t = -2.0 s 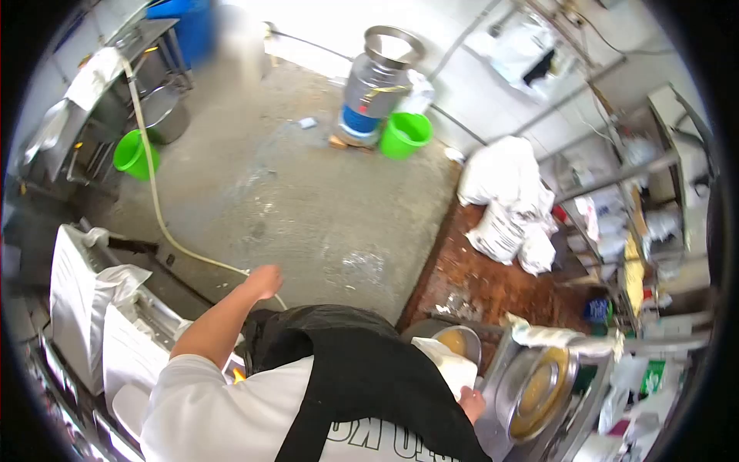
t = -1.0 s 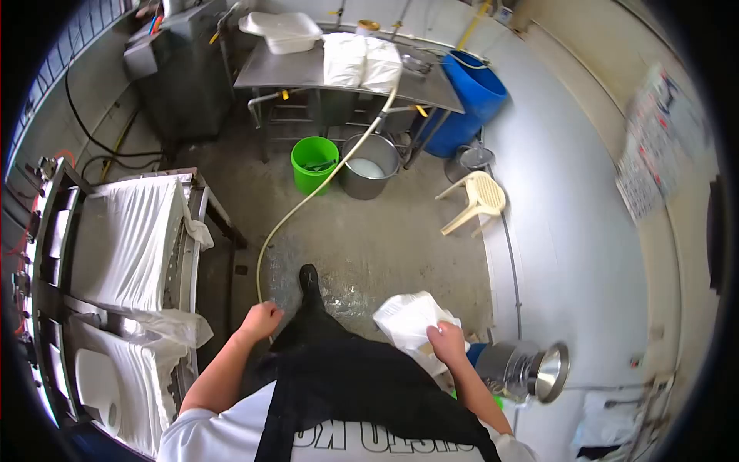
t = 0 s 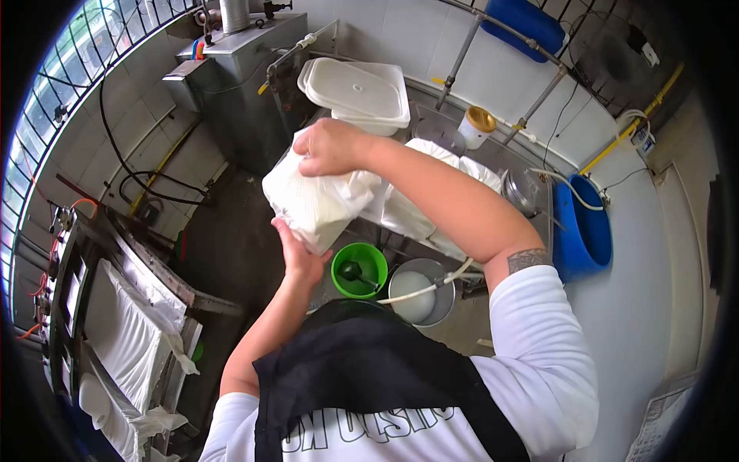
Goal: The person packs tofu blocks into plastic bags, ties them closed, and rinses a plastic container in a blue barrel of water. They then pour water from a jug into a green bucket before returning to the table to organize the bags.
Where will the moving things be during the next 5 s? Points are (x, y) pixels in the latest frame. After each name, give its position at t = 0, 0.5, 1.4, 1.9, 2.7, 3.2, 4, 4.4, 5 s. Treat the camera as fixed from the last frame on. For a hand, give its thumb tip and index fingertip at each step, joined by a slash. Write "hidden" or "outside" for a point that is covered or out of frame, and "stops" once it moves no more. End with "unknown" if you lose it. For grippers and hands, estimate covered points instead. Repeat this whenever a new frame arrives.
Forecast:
filled white plastic bag of tofu: (318, 196) (365, 174) (368, 180) (369, 173) (370, 175) (366, 172) (366, 172) hidden hidden
left hand: (273, 219)/(303, 212) (340, 207)/(347, 225) (353, 140)/(368, 155) (385, 147)/(376, 146) (368, 154)/(368, 155) (256, 319)/(260, 334) outside outside outside
right hand: (306, 166)/(313, 159) (382, 168)/(380, 165) (496, 201)/(484, 211) (397, 147)/(399, 142) (398, 149)/(401, 150) (411, 173)/(418, 156) (273, 436)/(261, 429) outside outside

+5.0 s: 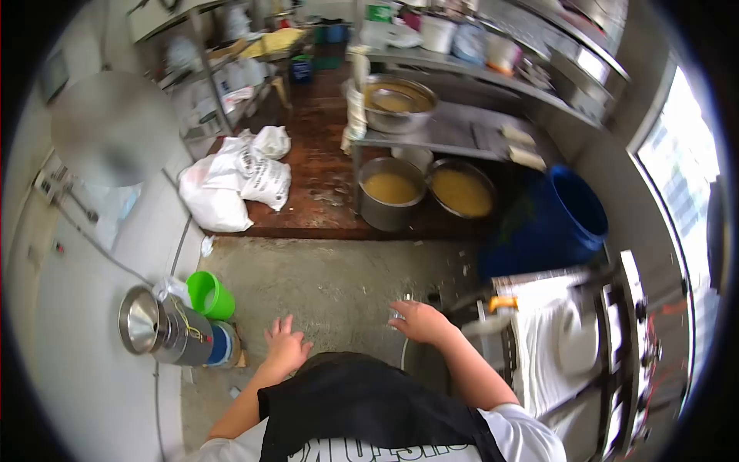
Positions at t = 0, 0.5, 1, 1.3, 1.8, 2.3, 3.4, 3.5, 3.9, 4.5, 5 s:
left hand: (310, 343)/(303, 335) (280, 284)/(279, 285) (264, 255)/(262, 260) (265, 208)/(261, 215) (251, 159)/(241, 153) (249, 104)/(246, 106) (310, 46)/(308, 47) (315, 41)/(314, 43) (356, 32)/(357, 33) (398, 0)/outside outside
right hand: (393, 321)/(395, 305) (357, 276)/(357, 268) (408, 284)/(416, 285) (406, 260)/(414, 261) (294, 129)/(298, 133) (307, 95)/(313, 100) (337, 42)/(340, 45) (340, 39)/(342, 43) (360, 37)/(361, 40) (377, 19)/(378, 21) (362, 27)/(360, 28)

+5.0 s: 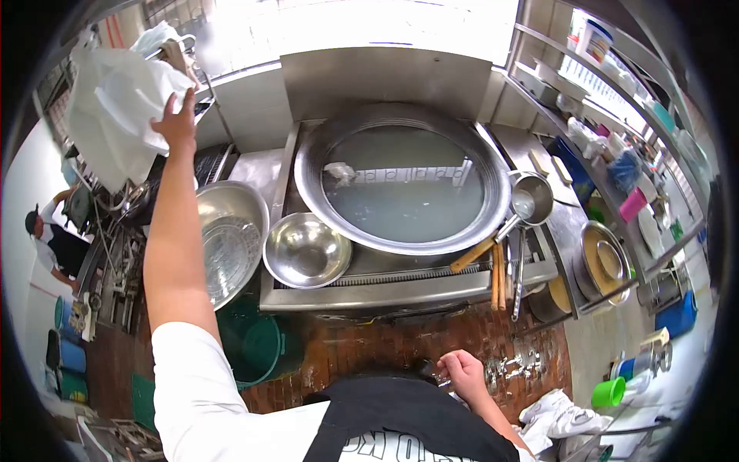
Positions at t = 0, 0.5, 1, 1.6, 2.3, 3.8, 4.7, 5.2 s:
white plastic bag: (125, 110) (508, 296) (586, 422) (656, 365) (666, 332) (659, 256) (652, 237) (635, 222)
left hand: (192, 87)/(178, 91) (493, 348)/(487, 342) (590, 424)/(579, 425) (640, 376)/(635, 383) (666, 313)/(664, 322) (646, 248)/(647, 249) (645, 237)/(644, 233) (623, 236)/(621, 234)
right hand: (448, 353)/(442, 359) (522, 392)/(521, 384) (583, 419)/(578, 419) (656, 375)/(658, 371) (664, 341)/(662, 339) (658, 261)/(657, 261) (647, 235)/(646, 234) (633, 210)/(632, 209)

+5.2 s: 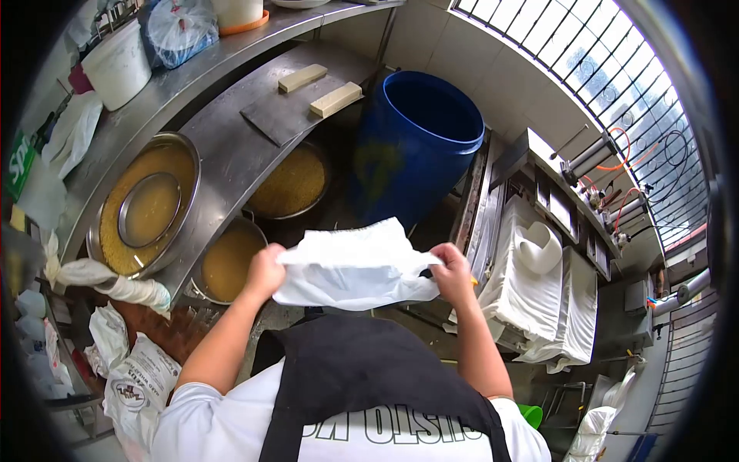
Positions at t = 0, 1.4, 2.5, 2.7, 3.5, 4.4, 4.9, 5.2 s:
white plastic bag: (354, 268) (292, 183) (239, 173) (245, 175) (247, 175) (248, 154) stops
pale rectangular tofu block: (336, 99) (336, 99) (336, 99) (336, 99) (336, 99) (334, 107) (305, 77) (262, 80)
left hand: (284, 257)/(285, 249) (240, 199)/(243, 191) (259, 179)/(243, 176) (273, 183)/(256, 184) (242, 182)/(227, 179) (252, 166)/(247, 171) (263, 151)/(259, 156) (243, 132)/(234, 138)
right hand: (433, 259)/(432, 252) (337, 152)/(336, 152) (255, 154)/(247, 156) (252, 160)/(239, 149) (260, 152)/(248, 150) (339, 89)/(346, 89) (297, 67)/(298, 57) (262, 64)/(258, 54)

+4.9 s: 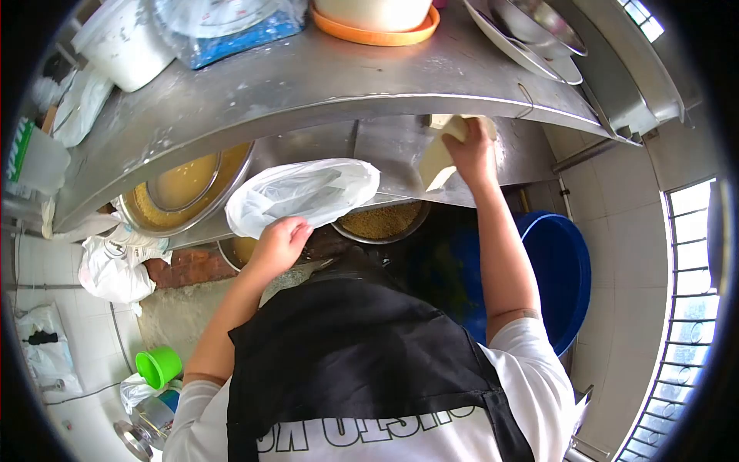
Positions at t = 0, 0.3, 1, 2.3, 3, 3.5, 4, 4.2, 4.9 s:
pale rectangular tofu block: (446, 155) (353, 144) (306, 201) stops
pale rectangular tofu block: (443, 120) (443, 120) (443, 120) hidden (399, 126) (304, 183) (305, 174) (302, 175) (297, 175)
flat metal sheet: (416, 159) (416, 159) (416, 159) (416, 159) (416, 159) (416, 159) (416, 159) (416, 159) (434, 169)
left hand: (308, 225)/(303, 222) (307, 177)/(301, 168) (282, 201)/(256, 193) (243, 295)/(246, 301) (301, 191)/(294, 188) (267, 180)/(256, 176) (262, 179)/(252, 166) (268, 179)/(254, 169) (245, 209)/(225, 208)
right hand: (447, 133)/(462, 116) (374, 115)/(382, 88) (329, 190)/(347, 174) (481, 121)/(484, 123) (416, 102)/(420, 91) (325, 166)/(328, 151) (331, 161)/(338, 146) (329, 165)/(332, 143) (419, 196)/(424, 201)

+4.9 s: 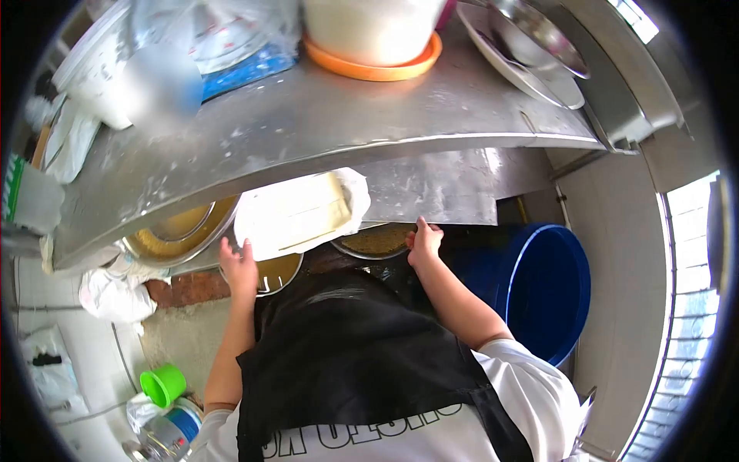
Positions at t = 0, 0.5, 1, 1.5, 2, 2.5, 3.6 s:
white plastic bag: (300, 213) (302, 208) (304, 203) (313, 193) (308, 191) (288, 193) (282, 167)
pale rectangular tofu block: (296, 200) (296, 197) (303, 195) (293, 186) (292, 187) (274, 189) hidden
flat metal sheet: (432, 188) (492, 178) (514, 170) stops
left hand: (245, 238)/(224, 236) (249, 222)/(249, 223) (275, 211)/(261, 207) (248, 201)/(255, 208) (245, 209)/(253, 214) (243, 226)/(246, 231) (304, 239)/(300, 209)
right hand: (418, 215)/(423, 220) (462, 179)/(466, 178) (337, 209)/(345, 196) (374, 119)/(375, 112) (320, 197)/(328, 190) (304, 178)/(304, 173) (383, 397)/(385, 392)

